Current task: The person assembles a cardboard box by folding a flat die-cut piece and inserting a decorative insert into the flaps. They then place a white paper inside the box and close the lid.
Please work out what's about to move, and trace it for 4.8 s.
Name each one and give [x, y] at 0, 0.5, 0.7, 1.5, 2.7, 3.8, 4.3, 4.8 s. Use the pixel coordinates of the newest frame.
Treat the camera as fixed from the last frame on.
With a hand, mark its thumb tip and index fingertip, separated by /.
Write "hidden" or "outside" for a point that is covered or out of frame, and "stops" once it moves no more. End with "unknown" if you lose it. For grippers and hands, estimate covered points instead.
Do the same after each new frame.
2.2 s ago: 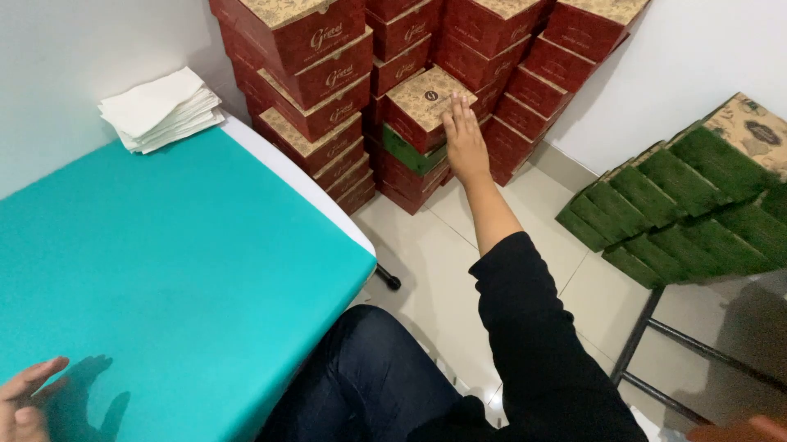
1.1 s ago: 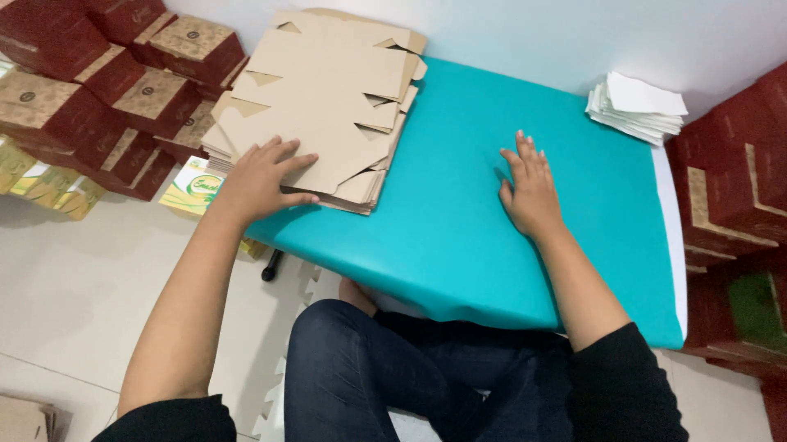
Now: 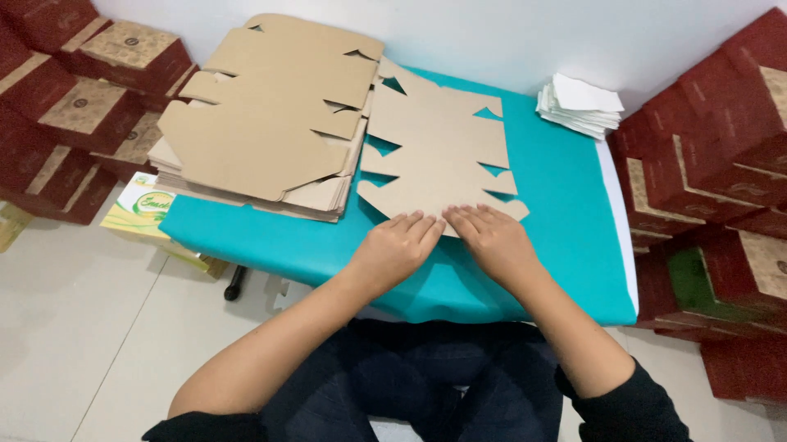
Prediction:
die-cut cardboard box blank with red printed side: [439, 153] [485, 165] [490, 165] [491, 166] [492, 179] [482, 167] [485, 168] [499, 181]
left hand: [432, 232]/[440, 224] [448, 246]/[448, 242] [449, 246]/[447, 242] [449, 265]/[453, 245] [465, 247]/[457, 235] [469, 252]/[452, 202] [436, 210]/[402, 161] [426, 191]/[425, 189]
right hand: [458, 228]/[446, 213] [477, 255]/[471, 239] [481, 255]/[470, 240] [450, 277]/[455, 241] [529, 255]/[526, 255] [485, 238]/[487, 213] [522, 240]/[565, 222] [547, 245]/[566, 235]

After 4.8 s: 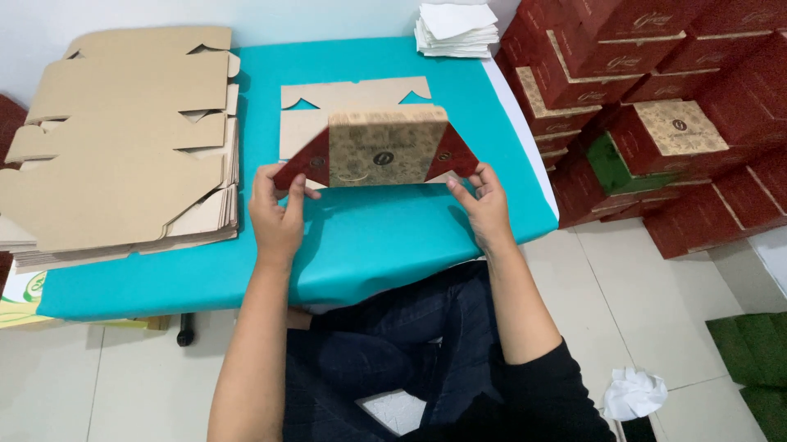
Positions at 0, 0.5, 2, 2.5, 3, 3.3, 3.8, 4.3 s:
die-cut cardboard box blank with red printed side: [371, 138] [373, 145] [366, 156] [375, 155] [384, 154] [367, 162] [374, 147] [363, 160]
left hand: [297, 175]/[296, 172] [300, 184]/[290, 181] [362, 221]/[355, 198] [330, 210]/[277, 183] [330, 198]/[317, 195] [275, 182]/[280, 174] [248, 185]/[279, 146] [306, 186]/[258, 157]
right hand: [447, 184]/[461, 167] [433, 186]/[436, 181] [407, 216]/[411, 183] [433, 207]/[458, 176] [434, 211]/[437, 194] [438, 216]/[457, 161] [448, 164]/[446, 158] [419, 158]/[439, 134]

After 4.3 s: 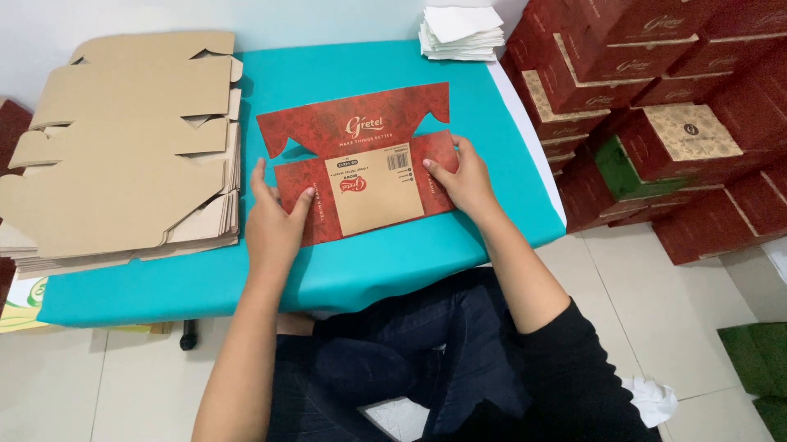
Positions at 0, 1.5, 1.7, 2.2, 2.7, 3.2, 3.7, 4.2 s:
die-cut cardboard box blank with red printed side: [365, 166] [357, 157] [359, 157] [340, 161] [458, 22] [401, 166] [404, 158] [400, 158]
left hand: [307, 192]/[259, 162] [347, 230]/[339, 202] [351, 233]/[334, 200] [347, 236]/[321, 192] [338, 234]/[303, 190] [310, 241]/[318, 185] [344, 205]/[335, 201] [323, 195]/[281, 154]
right hand: [423, 163]/[442, 139] [409, 251]/[413, 212] [439, 144]/[446, 127] [391, 141]/[393, 138] [517, 69]/[498, 65] [417, 230]/[409, 206] [351, 220]/[347, 200] [344, 194]/[352, 194]

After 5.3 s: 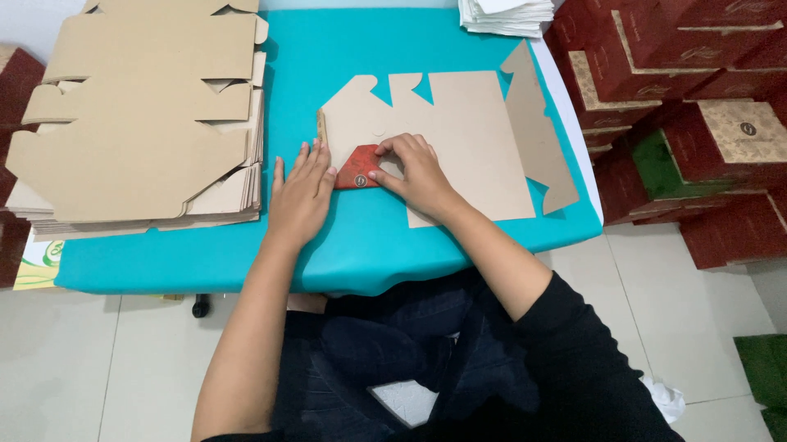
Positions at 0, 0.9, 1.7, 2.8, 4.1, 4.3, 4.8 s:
left hand: [334, 168]/[328, 147] [335, 165]/[328, 147] [336, 179]/[330, 152] [368, 205]/[359, 181] [374, 177]/[366, 176] [383, 182]/[380, 177] [422, 203]/[398, 175]
right hand: [372, 176]/[377, 151] [372, 178]/[375, 131] [360, 200]/[350, 186] [440, 231]/[437, 168] [423, 224]/[418, 180] [440, 197]/[430, 181] [424, 166]/[434, 157]

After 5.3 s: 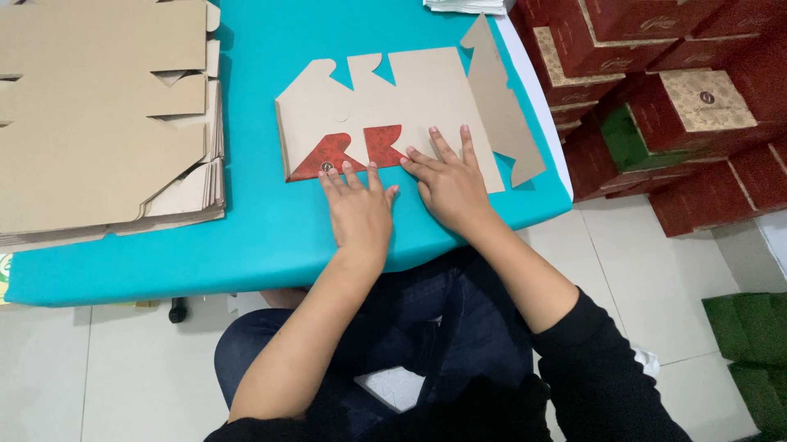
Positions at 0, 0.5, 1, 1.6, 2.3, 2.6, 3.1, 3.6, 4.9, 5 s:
die-cut cardboard box blank with red printed side: [403, 117] [405, 116] [403, 134] [392, 136] [392, 132] [390, 128] [393, 132] [390, 130] [388, 149] [392, 150]
left hand: [396, 186]/[371, 169] [395, 189]/[372, 170] [390, 206]/[353, 184] [420, 232]/[391, 180] [435, 216]/[400, 181] [437, 227]/[400, 181] [473, 203]/[457, 172] [497, 219]/[475, 170] [440, 282]/[420, 238] [418, 286]/[396, 241]
right hand: [419, 176]/[402, 163] [427, 169]/[411, 159] [484, 227]/[487, 166] [472, 204]/[467, 189] [430, 198]/[408, 177] [450, 193]/[439, 178] [533, 182]/[520, 158] [505, 170]/[518, 170] [486, 187]/[480, 163] [471, 223]/[476, 185]

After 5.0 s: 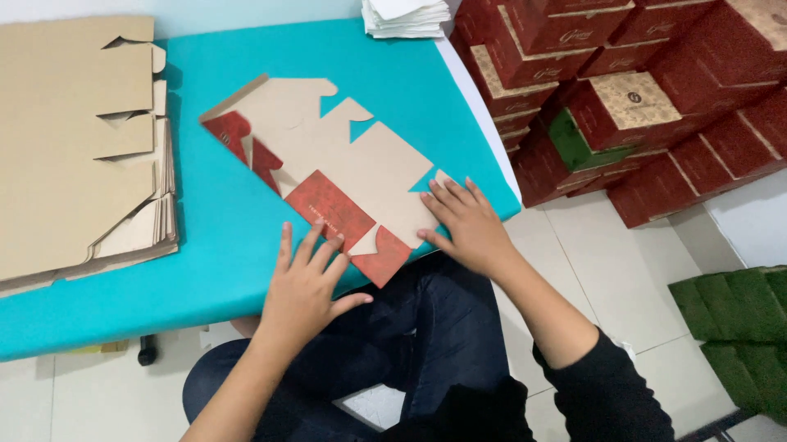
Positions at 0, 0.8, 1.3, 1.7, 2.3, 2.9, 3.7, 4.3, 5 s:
die-cut cardboard box blank with red printed side: [334, 172] [366, 201] [351, 194] [341, 193] [349, 196] [356, 195] [350, 187] [358, 189] [361, 188]
left hand: [371, 301]/[346, 260] [248, 225]/[265, 210] [247, 270]/[251, 253] [247, 244]/[238, 252] [245, 254]/[230, 244] [245, 254]/[237, 254] [317, 266]/[282, 246] [305, 238]/[304, 237] [372, 262]/[323, 234]
right hand: [420, 235]/[422, 198] [359, 300]/[338, 267] [292, 269]/[284, 252] [267, 249]/[272, 241] [264, 246]/[277, 220] [276, 250]/[276, 174] [364, 223]/[363, 214] [339, 252]/[317, 233] [390, 245]/[382, 210]

